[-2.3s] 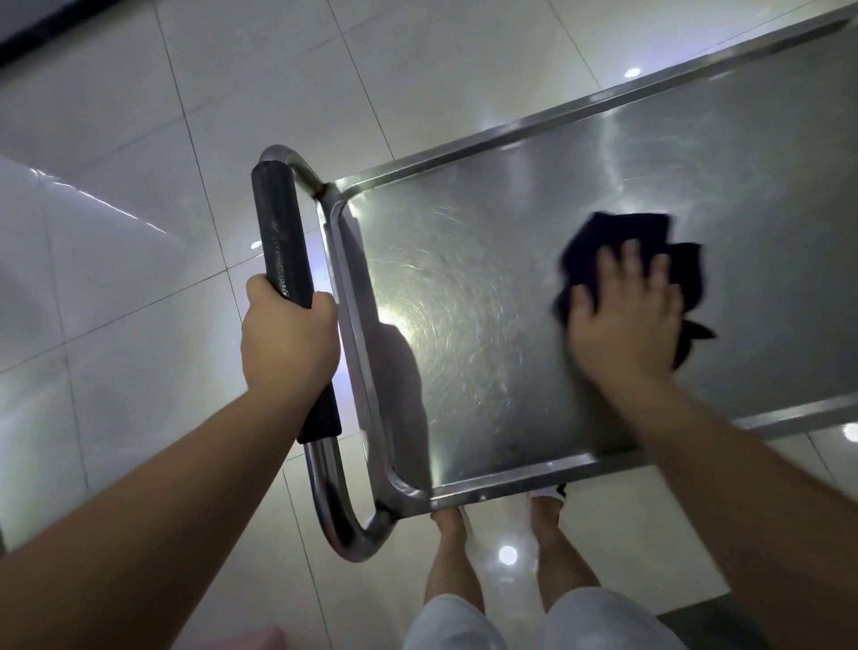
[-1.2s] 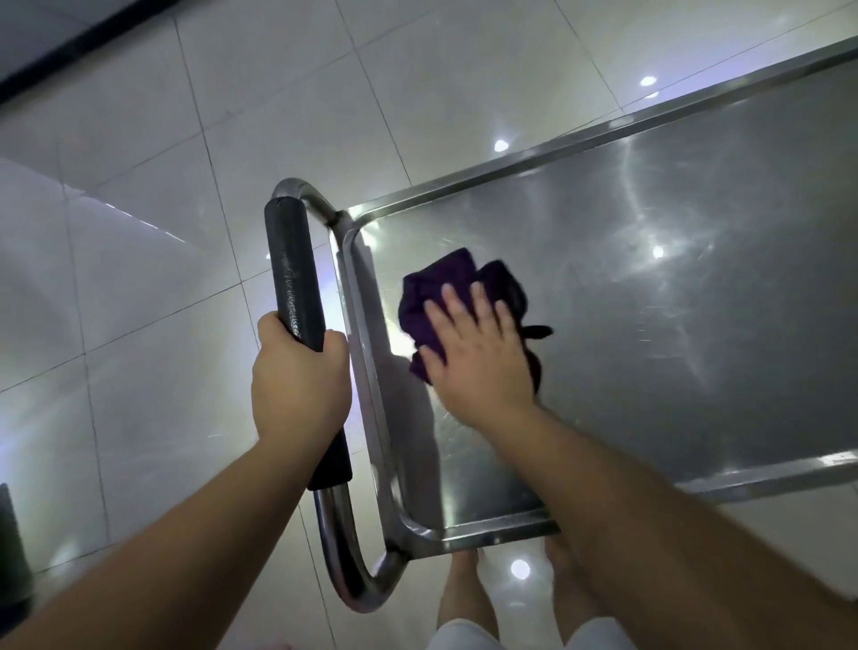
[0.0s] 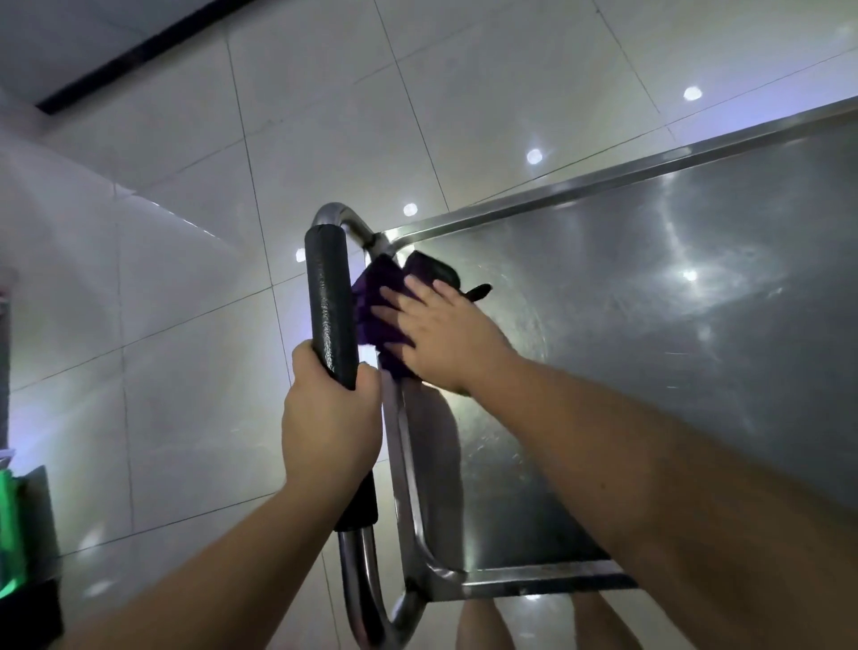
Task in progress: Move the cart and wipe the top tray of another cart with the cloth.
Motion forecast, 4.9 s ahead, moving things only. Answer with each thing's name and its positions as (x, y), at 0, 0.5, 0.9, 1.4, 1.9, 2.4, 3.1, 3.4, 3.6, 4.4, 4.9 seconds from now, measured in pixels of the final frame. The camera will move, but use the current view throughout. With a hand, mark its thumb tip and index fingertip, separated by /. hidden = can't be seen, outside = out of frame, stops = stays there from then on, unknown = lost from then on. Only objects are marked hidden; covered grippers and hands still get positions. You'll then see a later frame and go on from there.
dark purple cloth: (409, 308) (673, 183) (404, 296) (726, 188) (483, 500) outside (857, 467) outside outside outside (818, 356)
left hand: (360, 367)/(335, 353) (360, 366)/(333, 353) (359, 361)/(331, 349) (358, 367)/(333, 353) (354, 373)/(329, 362) (355, 370)/(324, 351) (475, 383)/(441, 329) (653, 426)/(625, 380) (707, 406)/(675, 358) (721, 357)/(687, 310) (718, 353)/(687, 307)
right hand: (391, 342)/(383, 305) (620, 186)/(665, 153) (363, 328)/(363, 288) (675, 183)/(702, 147) (465, 564)/(453, 504) (811, 475)/(821, 417) (789, 476)/(803, 410) (811, 494)/(811, 419) (802, 487)/(803, 409) outside (799, 397)/(762, 339)

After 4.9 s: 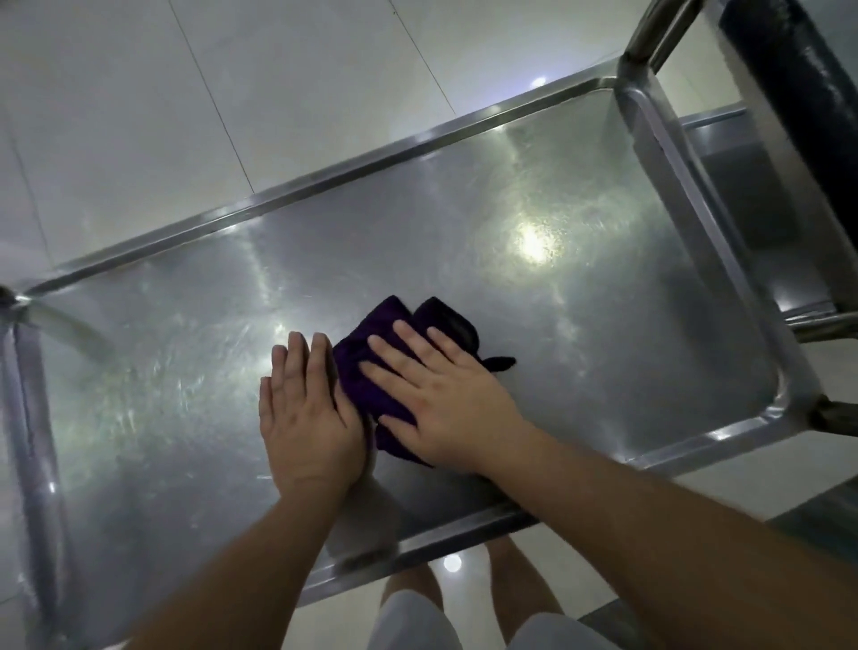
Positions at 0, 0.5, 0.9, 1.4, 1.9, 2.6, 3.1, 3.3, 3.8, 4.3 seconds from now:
dark purple cloth: (409, 371) (589, 232) (445, 231) (428, 193) (532, 128) (711, 388) (576, 129) (599, 306) (536, 210) (500, 377)
right hand: (384, 414)/(369, 361) (537, 221)/(574, 184) (406, 247)/(402, 201) (375, 201)/(393, 148) (485, 119)/(509, 70) (670, 412)/(683, 358) (527, 126)/(546, 81) (557, 322)/(560, 270) (493, 208)/(502, 162) (464, 407)/(463, 348)

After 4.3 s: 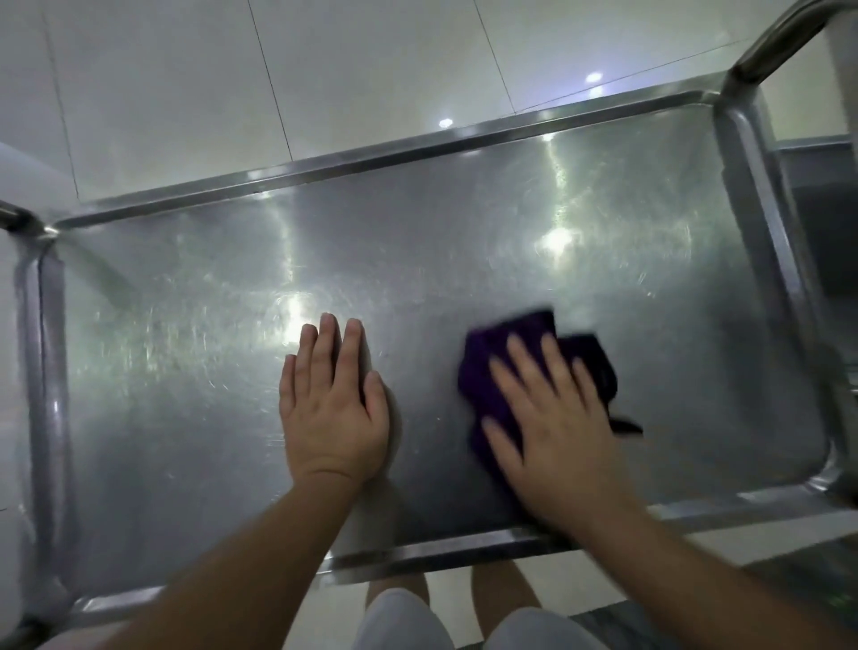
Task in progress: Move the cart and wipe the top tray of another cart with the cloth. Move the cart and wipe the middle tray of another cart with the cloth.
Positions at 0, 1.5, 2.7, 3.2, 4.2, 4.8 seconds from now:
dark purple cloth: (536, 398) (626, 423) (673, 224) (466, 347) (458, 590) outside
left hand: (365, 373)/(342, 321) (363, 373)/(340, 323) (367, 369)/(344, 321) (365, 371)/(345, 319) (314, 473)/(318, 409) outside/(236, 555)
right hand: (493, 422)/(500, 360) (581, 442)/(593, 383) (630, 191)/(680, 161) (419, 372)/(432, 314) (430, 518)/(450, 513) outside

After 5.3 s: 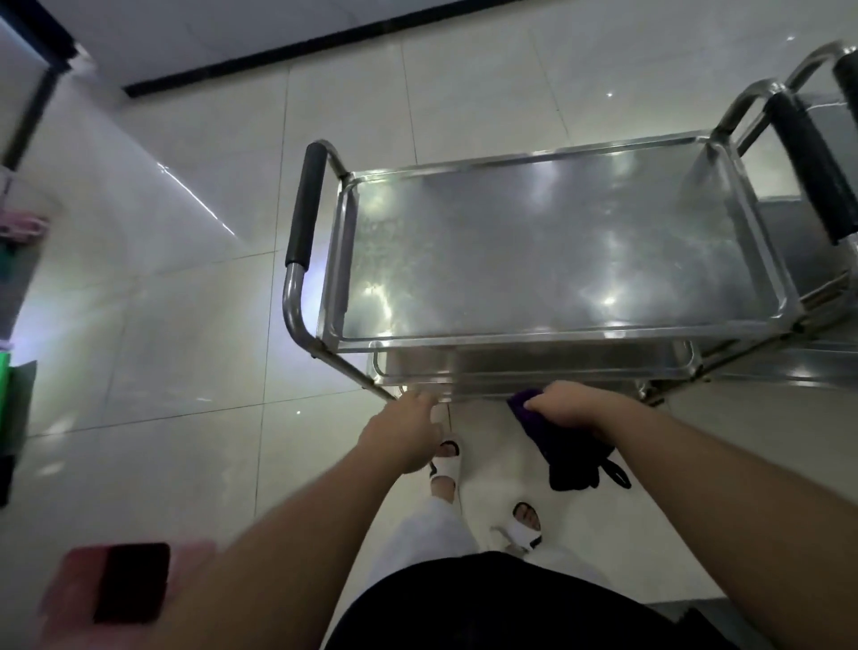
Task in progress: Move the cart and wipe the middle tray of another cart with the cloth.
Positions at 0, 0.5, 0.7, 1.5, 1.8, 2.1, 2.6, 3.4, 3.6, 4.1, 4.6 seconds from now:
dark purple cloth: (563, 441) (504, 471) (467, 489) (435, 428) (424, 393) (418, 375) (394, 374) (484, 341) (507, 342) (386, 344) (479, 363)
left hand: (435, 422)/(436, 397) (366, 466)/(369, 441) (327, 472)/(333, 451) (357, 406)/(349, 396) (360, 371)/(351, 367) (360, 363)/(363, 368) (357, 365)/(355, 370) stops
right hand: (529, 405)/(540, 420) (474, 434)/(484, 445) (437, 447)/(454, 446) (418, 398)/(422, 409) (407, 366)/(412, 373) (400, 355)/(405, 360) (382, 366)/(386, 360) (466, 330)/(477, 316) (486, 329)/(503, 317) (364, 347)/(364, 330) (454, 352)/(468, 335)

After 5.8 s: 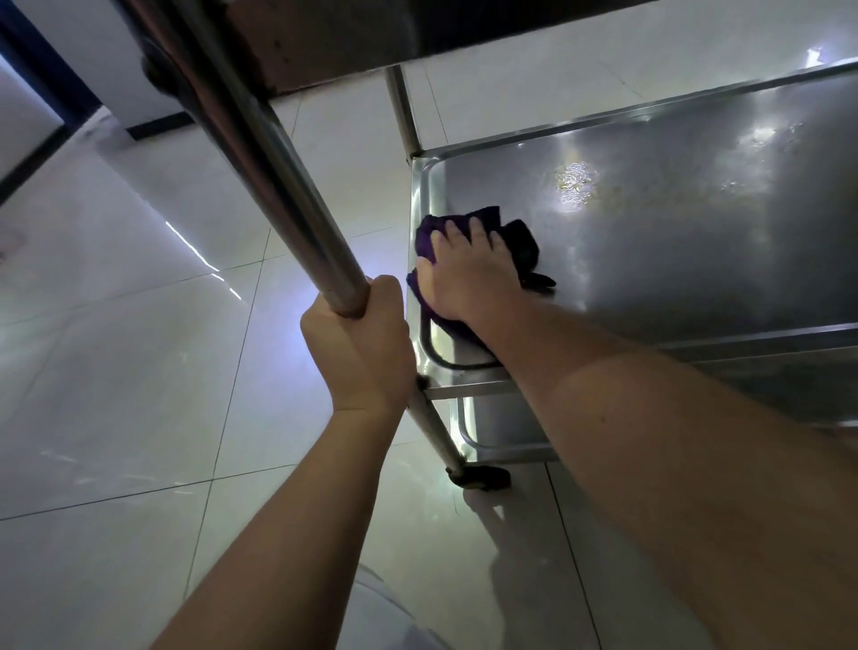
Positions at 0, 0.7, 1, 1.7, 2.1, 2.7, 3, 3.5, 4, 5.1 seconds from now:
dark purple cloth: (475, 271) (666, 292) (747, 283) (742, 284) (738, 280) outside outside (785, 231) outside outside
left hand: (385, 291)/(373, 321) (383, 293)/(381, 311) (379, 301)/(383, 307) (602, 393)/(607, 376) (634, 288)/(612, 264) (652, 291)/(614, 262) (650, 291)/(612, 262) (646, 288)/(613, 259) (664, 290)/(629, 262) outside
right hand: (422, 258)/(438, 231) (603, 287)/(597, 249) (673, 267)/(675, 227) (675, 270)/(675, 229) (678, 268)/(672, 230) outside outside (743, 236)/(711, 206) outside outside

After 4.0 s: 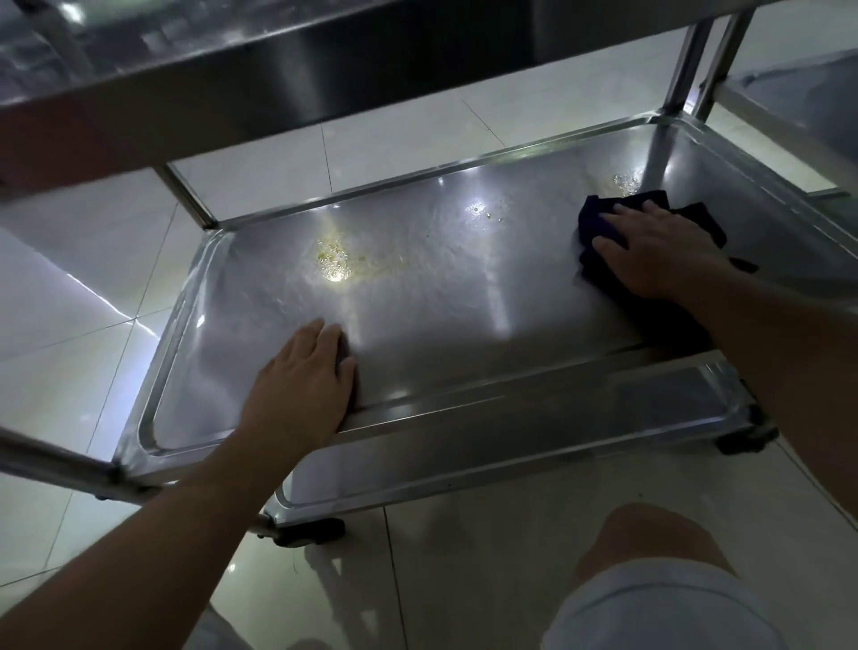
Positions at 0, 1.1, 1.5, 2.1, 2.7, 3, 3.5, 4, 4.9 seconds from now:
dark purple cloth: (652, 257) (751, 228) (660, 281) (637, 333) (778, 238) (609, 290) (784, 297) (637, 331) (382, 381)
left hand: (347, 358)/(336, 330) (540, 307)/(524, 278) (527, 308)/(523, 280) (524, 303)/(523, 279) (529, 304)/(525, 276) (523, 301)/(521, 278) (526, 302)/(524, 289) (458, 314)/(461, 301) (286, 387)/(293, 369)
right hand: (593, 238)/(601, 211) (683, 208)/(698, 195) (613, 282)/(610, 246) (581, 329)/(603, 311) (712, 220)/(739, 203) (553, 294)/(554, 257) (716, 274)/(741, 249) (584, 319)/(592, 284) (329, 398)/(354, 378)

